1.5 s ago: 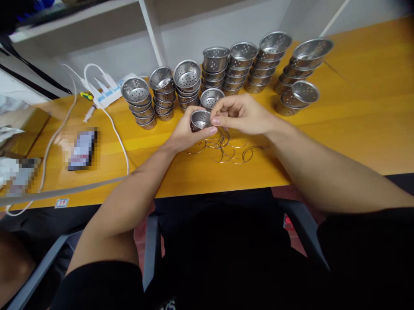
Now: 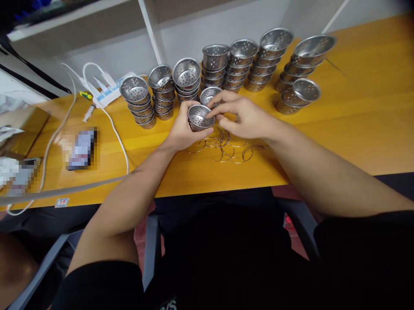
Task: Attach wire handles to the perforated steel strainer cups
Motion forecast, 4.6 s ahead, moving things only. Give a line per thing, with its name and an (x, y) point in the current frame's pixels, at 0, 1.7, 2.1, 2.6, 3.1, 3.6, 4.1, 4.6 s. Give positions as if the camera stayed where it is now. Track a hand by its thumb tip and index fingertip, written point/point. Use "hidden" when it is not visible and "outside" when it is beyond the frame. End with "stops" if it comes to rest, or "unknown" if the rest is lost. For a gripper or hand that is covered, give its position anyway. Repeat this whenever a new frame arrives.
perforated steel strainer cup: (201, 118) (212, 93) stops
perforated steel strainer cup: (303, 92) (303, 92) hidden hidden hidden (207, 119) (205, 118) (203, 119)
left hand: (213, 128)/(200, 103) (208, 128)/(202, 105) (208, 128)/(201, 108) (208, 128)/(203, 112) (209, 131)/(206, 112) (212, 137)/(208, 108) (212, 133)/(204, 108) (210, 135)/(204, 109)
right hand: (212, 125)/(204, 123) (211, 106)/(215, 95) (252, 70)/(251, 66) unknown

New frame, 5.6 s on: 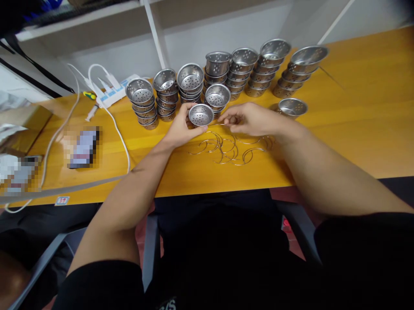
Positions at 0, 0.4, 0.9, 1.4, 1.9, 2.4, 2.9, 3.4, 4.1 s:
curved wire handle: (223, 125) (221, 122) (221, 122) (230, 114) (228, 102) (223, 99) (223, 99) (215, 110) (214, 116)
left hand: (208, 131)/(198, 107) (207, 131)/(198, 107) (207, 130)/(197, 107) (207, 132)/(200, 110) (210, 134)/(199, 107) (215, 127)/(202, 103) (214, 131)/(202, 105) (224, 135)/(208, 105) (218, 135)/(208, 108)
right hand: (222, 133)/(218, 127) (218, 125)/(219, 126) (219, 124)/(222, 125) (223, 121)/(229, 117) (224, 104)/(226, 103) (217, 100)/(221, 100) (215, 105)/(223, 100) (203, 115)/(215, 114) (211, 129)/(217, 118)

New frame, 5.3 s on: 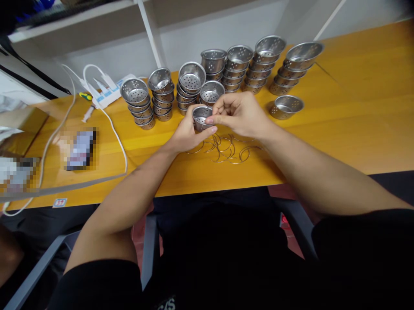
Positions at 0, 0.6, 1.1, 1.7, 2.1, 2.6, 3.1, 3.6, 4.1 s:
perforated steel strainer cup: (202, 119) (202, 118) (201, 116) (217, 83) (215, 84) (215, 85) stops
left hand: (212, 131)/(205, 105) (211, 130)/(204, 104) (210, 127)/(202, 100) (204, 123)/(200, 99) (204, 122)/(199, 98) (205, 120)/(199, 95) (204, 120)/(199, 95) (205, 123)/(202, 108) (206, 123)/(201, 124)
right hand: (202, 128)/(214, 117) (203, 126)/(210, 117) (208, 130)/(204, 126) (215, 102)/(221, 92) (210, 107)/(216, 93) (212, 105)/(219, 92) (211, 104)/(216, 88) (216, 97)/(220, 73) (290, 111)/(290, 108)

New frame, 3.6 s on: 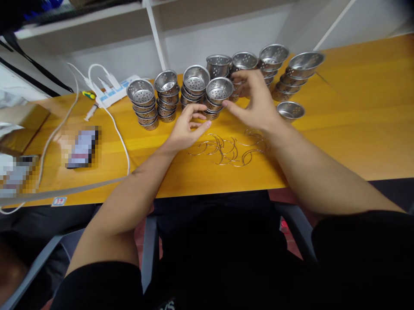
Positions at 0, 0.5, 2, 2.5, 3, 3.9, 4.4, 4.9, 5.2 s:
perforated steel strainer cup: (290, 113) (287, 113) (204, 125) (204, 125) (204, 123) (199, 119) (200, 120) (202, 119) (204, 118)
curved wire handle: hidden hidden (250, 133) (241, 130) (226, 99) (217, 99) (212, 103) (210, 108) (209, 109)
left hand: (208, 125)/(205, 111) (209, 126)/(204, 126) (216, 141)/(208, 113) (215, 140)/(208, 113) (214, 138)/(205, 111) (213, 135)/(201, 108) (210, 133)/(202, 109) (216, 133)/(203, 105) (217, 134)/(205, 103)
right hand: (221, 100)/(225, 77) (291, 117)/(291, 114) (262, 133)/(266, 138) (247, 133)/(253, 132) (211, 104)/(223, 100) (214, 101)/(211, 100) (209, 105)/(211, 107) (203, 113)/(209, 113) (205, 115)/(208, 114)

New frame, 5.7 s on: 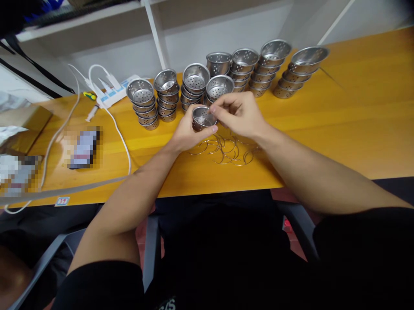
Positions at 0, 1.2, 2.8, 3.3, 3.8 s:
perforated steel strainer cup: (204, 118) (203, 118) (222, 78) stops
left hand: (216, 130)/(206, 108) (211, 130)/(205, 107) (210, 131)/(210, 112) (210, 130)/(209, 113) (208, 130)/(208, 116)
right hand: (202, 113)/(208, 114) (206, 120)/(209, 116) (220, 92)/(222, 86) (254, 69)/(251, 41) (239, 68)/(207, 42)

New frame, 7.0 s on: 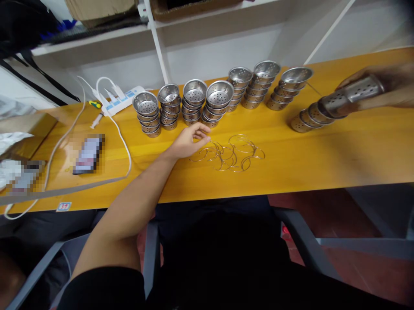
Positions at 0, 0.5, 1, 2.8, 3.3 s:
perforated steel strainer cup: hidden hidden hidden (235, 126) (216, 131)
left hand: (208, 140)/(208, 133) (209, 140)/(209, 134) (209, 140)/(208, 132) (208, 140)/(210, 127) (215, 148)/(212, 123)

